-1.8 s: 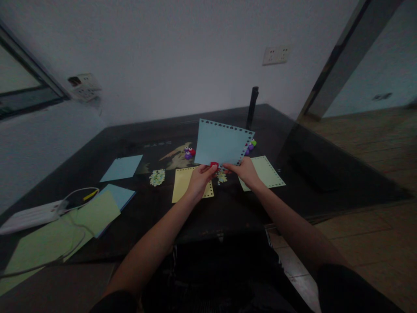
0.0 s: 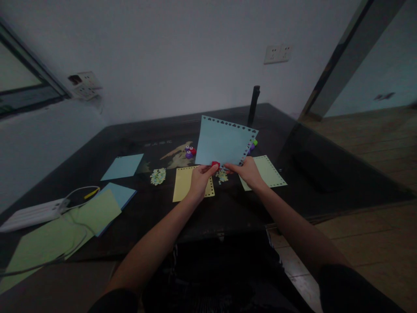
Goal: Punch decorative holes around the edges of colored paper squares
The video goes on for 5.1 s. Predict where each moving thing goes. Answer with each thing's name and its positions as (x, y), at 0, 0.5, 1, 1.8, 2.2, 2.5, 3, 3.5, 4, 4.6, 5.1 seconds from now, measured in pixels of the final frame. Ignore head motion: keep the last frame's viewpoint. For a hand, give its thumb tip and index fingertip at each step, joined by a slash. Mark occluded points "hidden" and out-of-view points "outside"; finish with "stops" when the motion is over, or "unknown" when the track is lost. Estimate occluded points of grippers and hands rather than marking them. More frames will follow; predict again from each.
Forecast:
blue paper square with punched edges: (224, 143) (230, 147) (230, 148) (231, 149) (232, 148) (233, 147) (232, 149) stops
red craft punch: (216, 164) (221, 168) (222, 168) (222, 168) (223, 168) (223, 168) (223, 169) (223, 168) (225, 171) stops
left hand: (218, 166)/(218, 165) (224, 169)/(224, 170) (225, 168)/(225, 170) (225, 169)/(226, 169) (226, 170)/(226, 168) (226, 171)/(226, 168) (225, 169)/(225, 169) (226, 169)/(225, 169) (229, 173)/(230, 167) stops
right hand: (225, 165)/(228, 167) (229, 169)/(231, 171) (229, 169)/(232, 168) (231, 166)/(232, 168) stops

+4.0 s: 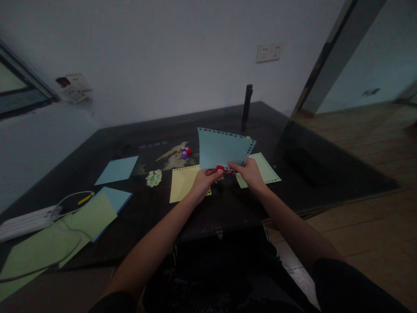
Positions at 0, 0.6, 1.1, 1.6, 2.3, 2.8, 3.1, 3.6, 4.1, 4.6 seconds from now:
blue paper square with punched edges: (224, 150) (226, 149) (225, 149) (230, 144) (260, 130) (266, 129) (267, 128) (250, 136) (230, 149) (229, 150)
red craft punch: (220, 170) (220, 169) (221, 171) (221, 174) (215, 163) (221, 153) (224, 149) hidden hidden hidden
right hand: (228, 164)/(229, 164) (228, 163)/(229, 164) (227, 164)/(229, 165) (231, 160)/(232, 161) (253, 149)/(255, 150) (257, 148)/(258, 149) (258, 148)/(257, 150) (247, 153)/(248, 157) (230, 164)/(232, 165) (230, 166)/(231, 167)

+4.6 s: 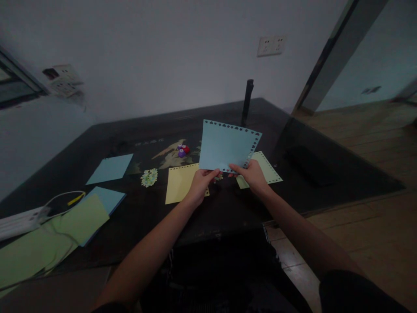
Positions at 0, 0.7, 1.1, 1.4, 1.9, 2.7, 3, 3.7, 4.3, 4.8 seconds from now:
blue paper square with punched edges: (228, 149) (220, 148) (222, 146) (224, 145) (227, 144) (221, 146) (225, 146) (228, 145) (239, 136) (235, 138)
left hand: (220, 170)/(221, 170) (221, 168)/(221, 167) (222, 170)/(223, 170) (222, 169)/(224, 172) (229, 176)/(224, 184) (221, 173)/(220, 179) (221, 172)/(220, 178) (222, 171)/(221, 176) (214, 174)/(213, 178) (211, 169)/(210, 175)
right hand: (229, 165)/(231, 166) (225, 168)/(227, 170) (224, 168)/(226, 170) (224, 168)/(225, 170) (227, 166)/(229, 170) (222, 172)/(225, 177) (222, 172)/(224, 176) (224, 171)/(227, 175) (232, 163)/(233, 170) (230, 165)/(232, 171)

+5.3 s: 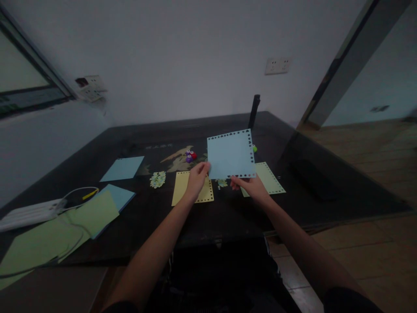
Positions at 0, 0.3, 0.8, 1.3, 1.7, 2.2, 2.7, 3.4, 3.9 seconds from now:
blue paper square with punched edges: (231, 156) (227, 157) (242, 155) (259, 178) (258, 179) (257, 180) (253, 180) stops
left hand: (209, 163)/(211, 169) (210, 166)/(210, 169) (223, 167)/(220, 160) (243, 182)/(244, 179) (243, 186)/(244, 182) (243, 186)/(244, 182) (203, 173)/(207, 173) (189, 179)/(188, 170) (189, 181)/(188, 170)
right hand: (230, 177)/(233, 183) (237, 171)/(236, 172) (260, 163)/(262, 157) (277, 180)/(276, 173) (276, 182)/(273, 178) (275, 182)/(273, 179) (257, 174)/(255, 173) (206, 174)/(206, 167) (206, 175)/(205, 168)

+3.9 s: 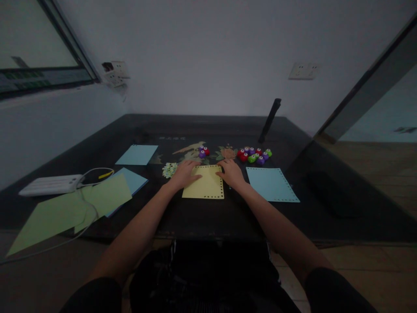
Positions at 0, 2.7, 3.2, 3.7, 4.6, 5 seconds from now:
yellow paper square with punched edges: (205, 182) (196, 151) (186, 145) (186, 143) (228, 152) (229, 151)
purple craft punch: (202, 154) hidden hidden (220, 158) (247, 170) (247, 170)
left hand: (200, 176)/(200, 165) (198, 163)/(195, 164) (191, 157)/(188, 157) (192, 157)/(189, 154) (223, 168)/(221, 173) (224, 169)/(222, 173)

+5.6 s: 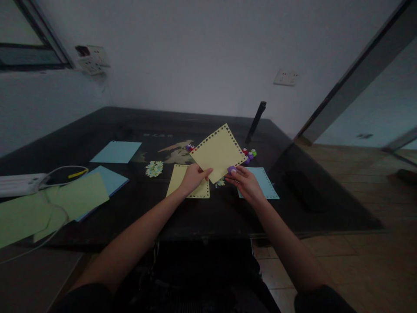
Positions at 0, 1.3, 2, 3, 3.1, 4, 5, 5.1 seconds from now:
yellow paper square with punched edges: (219, 154) (219, 155) (220, 156) (220, 155) (220, 155) (214, 151) (211, 149) (211, 149)
right hand: (232, 172)/(234, 168) (229, 174)/(230, 173) (229, 174)/(230, 174) (229, 174)/(230, 173) (228, 173)/(230, 173) (228, 174)/(227, 169) (229, 171)/(227, 172) (229, 171)/(228, 174)

